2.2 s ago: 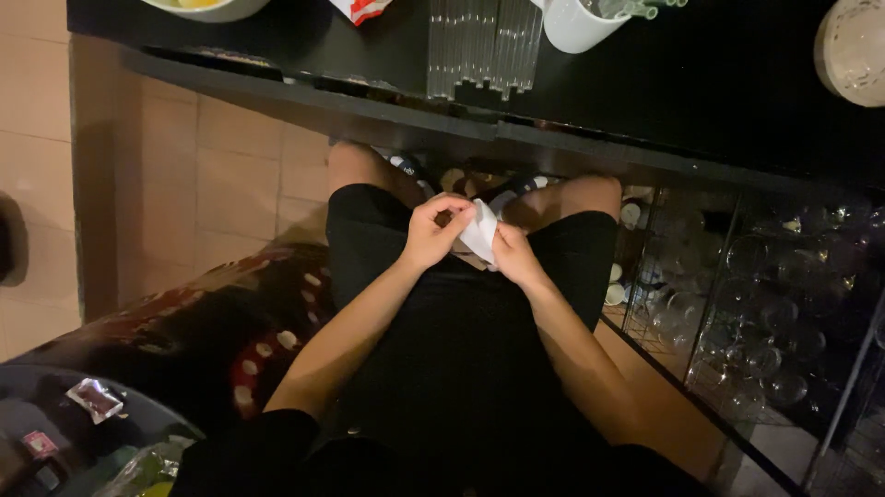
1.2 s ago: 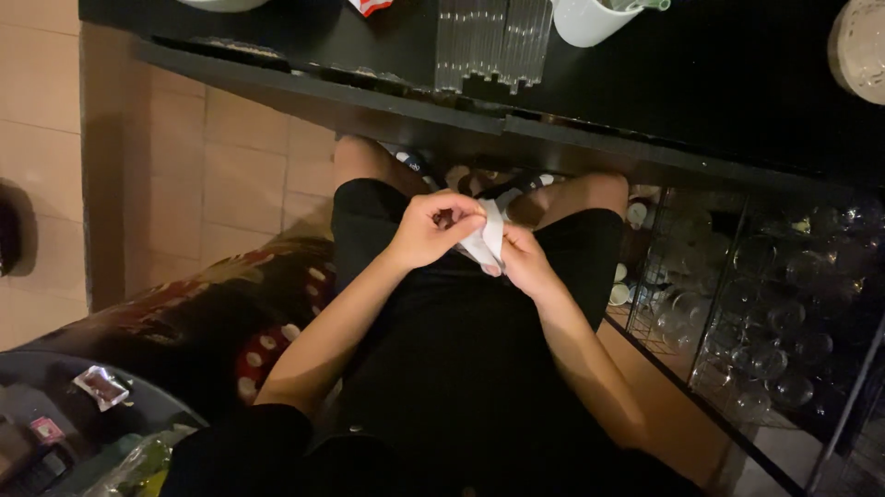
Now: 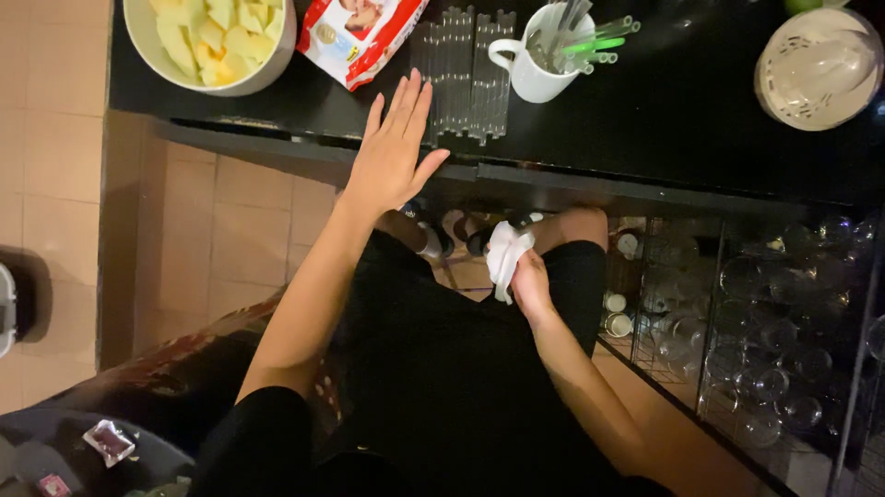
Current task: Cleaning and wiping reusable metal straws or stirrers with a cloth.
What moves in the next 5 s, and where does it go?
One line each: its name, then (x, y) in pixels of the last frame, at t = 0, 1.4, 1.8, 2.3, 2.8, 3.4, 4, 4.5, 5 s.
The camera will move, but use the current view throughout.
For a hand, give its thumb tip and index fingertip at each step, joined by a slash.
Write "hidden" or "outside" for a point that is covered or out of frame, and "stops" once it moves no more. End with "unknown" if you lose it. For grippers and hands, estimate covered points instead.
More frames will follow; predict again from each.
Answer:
white cloth wipe: (506, 257) (509, 248) (511, 248) (533, 256) (529, 254) (516, 248) (507, 251) (496, 250) (467, 267)
clear glass straw: (423, 76) hidden (416, 96) stops
clear glass straw: hidden hidden (504, 175) (513, 259) (516, 261) (516, 250) (515, 247) (509, 243) (461, 255)
left hand: (444, 153)/(423, 84) outside (439, 201)/(425, 205) (481, 274)/(487, 265) (487, 282)/(491, 275) (489, 277)/(493, 267) (487, 275)/(490, 265) (473, 265)/(468, 253) (442, 233)/(450, 220)
right hand: (519, 241)/(501, 238) (524, 238)/(508, 232) (523, 245)/(503, 225) (549, 236)/(539, 223) (540, 242)/(535, 231) (530, 236)/(514, 229) (506, 249)/(491, 239) (492, 249)/(478, 231) (475, 267)/(464, 271)

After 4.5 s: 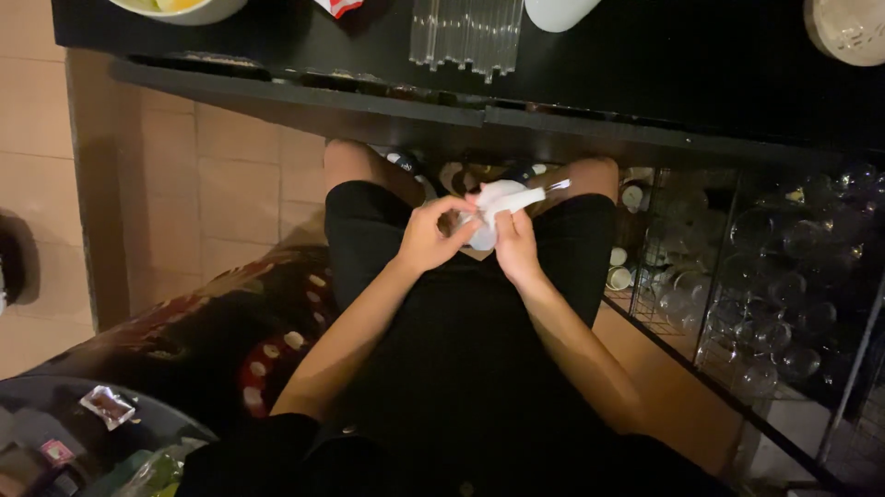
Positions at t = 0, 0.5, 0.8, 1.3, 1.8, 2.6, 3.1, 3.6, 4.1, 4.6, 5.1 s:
white cloth wipe: (501, 208) (469, 226) (473, 232) (472, 225) (537, 210) (528, 207) (524, 202) (521, 206) (512, 211) (535, 207) (519, 201)
red and white wet wipes pack: (339, 7) (339, 7) (339, 7) (339, 7) (339, 7) outside outside outside hidden hidden hidden
clear glass straw: (514, 200) (462, 214) (462, 210) (446, 199) (382, 22) (404, 30) stops
clear glass straw: hidden hidden hidden hidden hidden hidden hidden hidden (501, 217) (516, 210) (509, 197)
left hand: (477, 225)/(472, 212) (442, 191)/(451, 177) (431, 183)/(426, 161) (432, 180)/(428, 165) (380, 95)/(380, 94) outside outside unknown
right hand: (496, 208)/(482, 188) (478, 227)/(466, 232) (480, 225)/(473, 239) (480, 225)/(466, 229) (556, 201)/(546, 186) (542, 195)/(528, 185) (543, 194)/(527, 182) (541, 195)/(526, 183) (524, 205)/(506, 178) (551, 191)/(546, 181) (526, 191)/(517, 182)

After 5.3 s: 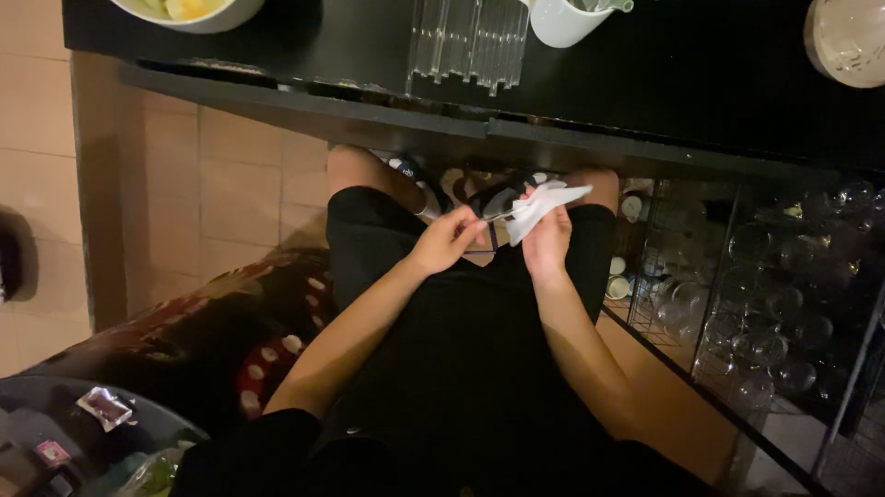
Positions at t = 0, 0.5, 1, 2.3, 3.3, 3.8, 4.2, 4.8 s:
white cloth wipe: (541, 207) (537, 206) (503, 212) (505, 210) (482, 221) (472, 231) (474, 247) (478, 252)
clear glass straw: (526, 207) (524, 209) (505, 207) (515, 201) (475, 217) (466, 219) (448, 219) (445, 215)
left hand: (482, 226)/(475, 234) (482, 230)/(475, 232) (480, 229)/(476, 228) (482, 229)/(476, 227) (453, 198)/(460, 178) (450, 205)/(449, 182) (424, 191)/(424, 175) (413, 185)/(415, 175)
right hand: (536, 199)/(537, 185) (543, 198)/(537, 188) (495, 219)/(487, 216) (503, 208)/(494, 204) (485, 225)/(475, 230) (473, 234)/(462, 243) (475, 252)/(455, 257) (480, 254)/(457, 260)

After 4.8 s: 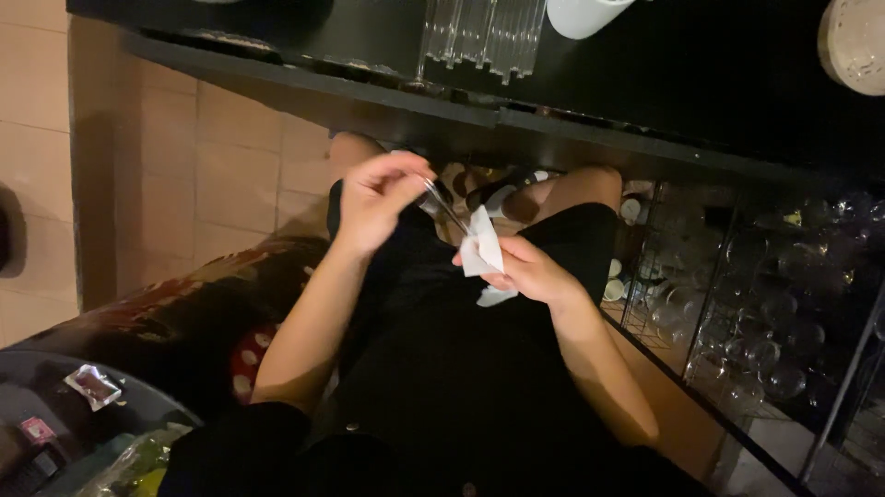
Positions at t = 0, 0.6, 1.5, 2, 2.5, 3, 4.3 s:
white cloth wipe: (483, 250) (528, 213) (518, 206) (509, 206) (552, 206) (522, 212) (490, 232)
clear glass straw: (451, 211) (397, 8) (414, 30) (425, 44) stops
clear glass straw: hidden hidden hidden (507, 168) (531, 213) (518, 212) (486, 232)
left hand: (421, 179)/(423, 170) (383, 79)/(385, 75) unknown
right hand: (485, 252)/(461, 257) (549, 204)/(532, 188) (536, 200)/(522, 188) (523, 204)/(506, 181) (557, 197)/(556, 181) (521, 206)/(519, 193) (482, 228)/(470, 237)

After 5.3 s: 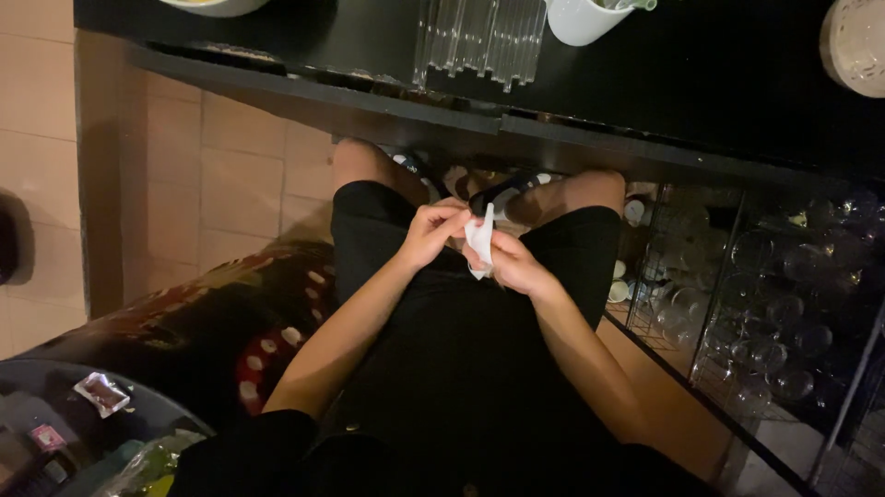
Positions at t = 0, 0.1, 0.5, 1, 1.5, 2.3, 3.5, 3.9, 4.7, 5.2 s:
white cloth wipe: (480, 240) (481, 241) (478, 238) (476, 240) (484, 248) (479, 234) (520, 208) (517, 210) stops
clear glass straw: (480, 246) (480, 246) (479, 252) (477, 243) (460, 218) (480, 233) outside (424, 2) hidden hidden
left hand: (465, 215)/(476, 219) (468, 225)/(477, 223) (464, 214)/(471, 226) (464, 227)/(466, 223) (432, 179)/(439, 177) (469, 211)/(471, 206) (412, 78)/(407, 41) (424, 52)/outside outside (457, 180)/(448, 185)
right hand: (478, 239)/(461, 238) (476, 241)/(466, 244) (478, 247)/(459, 236) (475, 240)/(465, 255) (482, 243)/(465, 247) (478, 236)/(465, 250) (531, 200)/(520, 184) (529, 209)/(520, 199) (533, 199)/(515, 187) (534, 198)/(506, 176)

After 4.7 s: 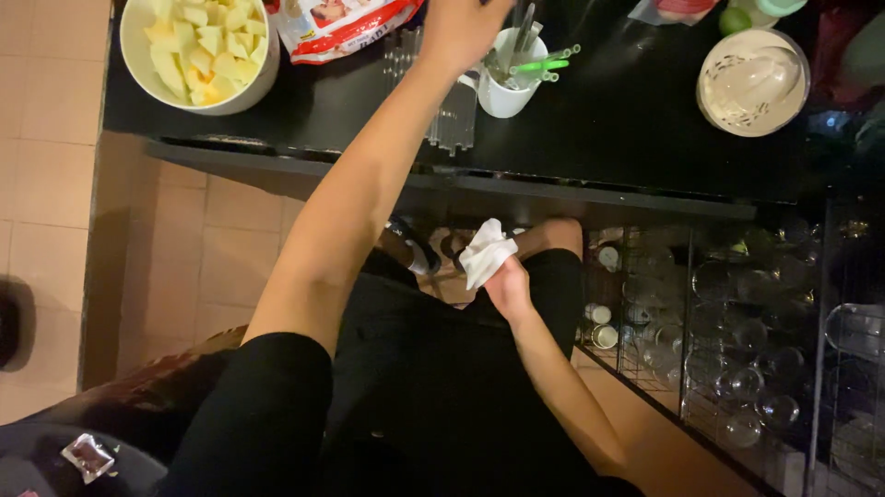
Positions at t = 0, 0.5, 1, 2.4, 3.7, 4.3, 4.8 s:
white cloth wipe: (485, 253) (479, 254) (508, 252) (480, 251) (516, 252) (480, 250) (481, 256)
clear glass straw: hidden (477, 214) (497, 252) (482, 249) (497, 260) (483, 252) (487, 247)
left hand: outside (420, 230)/(412, 234) (454, 278)/(458, 270) (444, 265)/(448, 270) (459, 287)/(461, 279) (457, 281)/(459, 272) (451, 274)/(454, 269)
right hand: (503, 247)/(486, 238) (498, 245)/(473, 227) (503, 246)/(501, 234) (474, 254)/(469, 245) (517, 243)/(513, 236) (471, 257)/(457, 250) (468, 257)/(455, 252)

